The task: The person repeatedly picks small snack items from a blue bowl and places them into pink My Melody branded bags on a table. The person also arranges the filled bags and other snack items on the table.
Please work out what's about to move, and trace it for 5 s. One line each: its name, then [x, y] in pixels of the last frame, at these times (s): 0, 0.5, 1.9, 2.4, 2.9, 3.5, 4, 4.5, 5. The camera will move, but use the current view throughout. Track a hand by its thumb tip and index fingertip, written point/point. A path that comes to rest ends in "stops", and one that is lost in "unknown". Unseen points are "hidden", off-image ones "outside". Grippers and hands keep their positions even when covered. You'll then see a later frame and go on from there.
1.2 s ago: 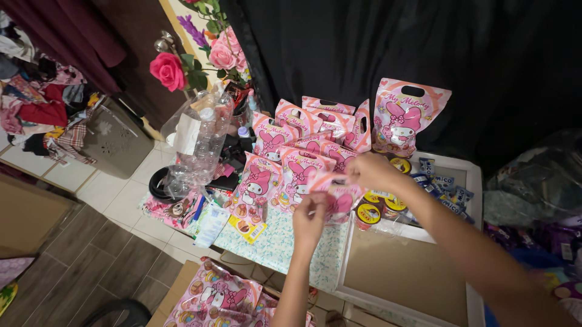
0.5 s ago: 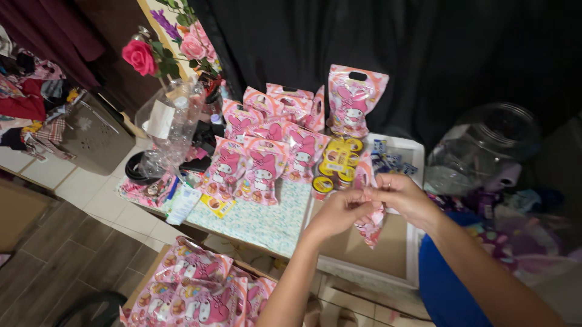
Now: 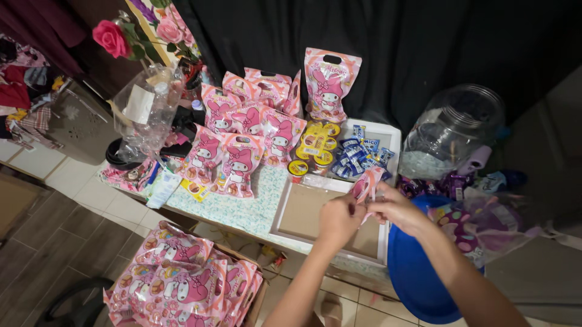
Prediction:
pink My Melody bag: [366, 191] [363, 199] [349, 201] [348, 203] [349, 206] [349, 202] [368, 200] [364, 212] [357, 208]
left hand: [362, 206]/[357, 210] [351, 189]/[345, 194] [341, 195]/[340, 194] [341, 195]/[341, 194] [346, 193]/[346, 194] [340, 189]/[340, 190] [387, 222]/[391, 216] [364, 202]/[363, 193] [357, 196]/[357, 190]
right hand: [369, 208]/[366, 191] [367, 202]/[373, 196] [362, 199]/[358, 188] [357, 199]/[354, 191] [357, 214]/[346, 200] [358, 205]/[354, 197] [385, 206]/[380, 202] [376, 200]/[376, 193] [367, 196]/[366, 190]

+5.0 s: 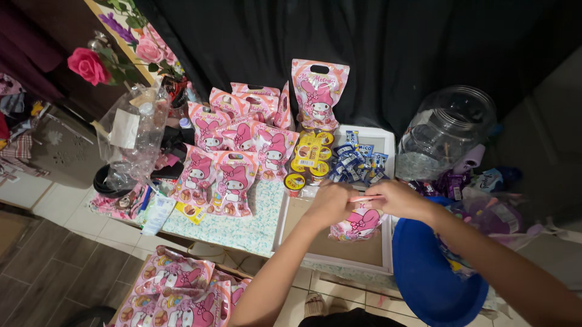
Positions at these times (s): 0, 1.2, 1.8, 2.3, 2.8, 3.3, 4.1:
pink My Melody bag: [357, 219] [358, 196] [340, 206] [339, 206] [334, 212] [334, 212] [339, 209]
left hand: [356, 207]/[355, 201] [343, 195]/[344, 185] [341, 188]/[342, 179] [334, 192]/[331, 186] [347, 197]/[342, 188] [343, 197]/[340, 189] [316, 205]/[315, 198]
right hand: [366, 206]/[364, 199] [294, 222]/[302, 177] [321, 211]/[326, 169] [368, 189]/[365, 185] [356, 194]/[353, 196] [357, 193]/[361, 189] [370, 193]/[369, 187]

